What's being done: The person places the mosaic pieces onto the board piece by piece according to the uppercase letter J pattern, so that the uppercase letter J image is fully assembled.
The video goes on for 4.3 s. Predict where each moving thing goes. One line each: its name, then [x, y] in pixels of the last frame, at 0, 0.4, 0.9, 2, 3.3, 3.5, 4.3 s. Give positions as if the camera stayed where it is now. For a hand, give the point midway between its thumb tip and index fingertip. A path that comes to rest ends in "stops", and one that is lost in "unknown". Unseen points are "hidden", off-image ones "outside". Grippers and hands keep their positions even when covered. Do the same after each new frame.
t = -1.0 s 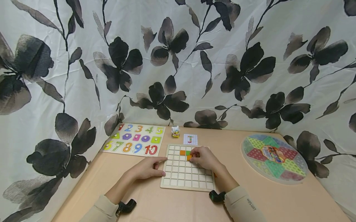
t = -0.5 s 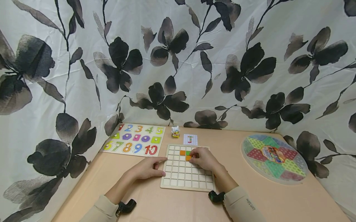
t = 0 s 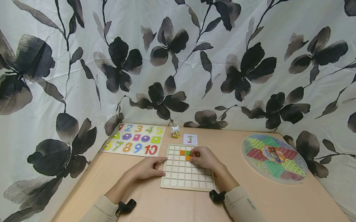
right hand: [189, 158] [193, 153] [199, 152] [211, 160] [214, 170] [214, 170] [213, 166]

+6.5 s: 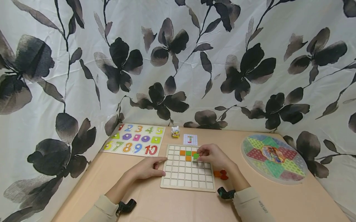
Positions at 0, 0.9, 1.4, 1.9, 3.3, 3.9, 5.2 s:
green square tile: [196, 157] [190, 162] stops
right hand: [197, 158] [190, 164] [189, 166] [188, 166] [188, 166] [194, 160] [213, 166]

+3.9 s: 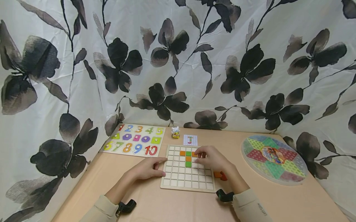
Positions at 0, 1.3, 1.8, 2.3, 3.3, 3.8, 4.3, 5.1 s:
orange square tile: [217, 175] [217, 175] [217, 174] [216, 174] [216, 171] [215, 169] [215, 169] [210, 159]
right hand: [194, 160] [213, 166] [215, 173] [215, 175] [214, 173] [213, 172] [214, 170] [210, 160]

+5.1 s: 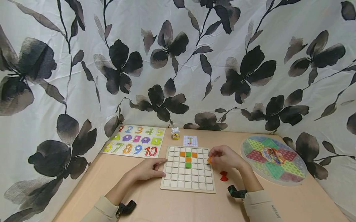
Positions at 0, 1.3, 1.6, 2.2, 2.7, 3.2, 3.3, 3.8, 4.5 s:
orange square tile: [210, 160] [194, 160] [192, 164] [190, 170] stops
right hand: [210, 161] [194, 162] [192, 166] [189, 172] [188, 173] [189, 173] [189, 173] [197, 161] [214, 158]

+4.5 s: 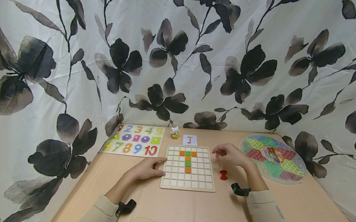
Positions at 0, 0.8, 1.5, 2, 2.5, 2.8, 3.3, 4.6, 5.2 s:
red quarter-circle tile: [224, 172] [224, 172] [223, 172] [223, 171] [223, 171] [224, 169] [223, 165] [201, 163] [192, 170]
right hand: [214, 158] [221, 170] [222, 174] [222, 174] [223, 173] [222, 170] [220, 164] [201, 163] [191, 172]

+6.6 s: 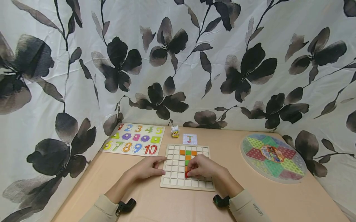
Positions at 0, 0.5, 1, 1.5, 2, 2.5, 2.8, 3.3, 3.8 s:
right hand: [187, 177] [186, 177] [188, 174] [207, 164] [219, 162] [224, 172] [224, 175] stops

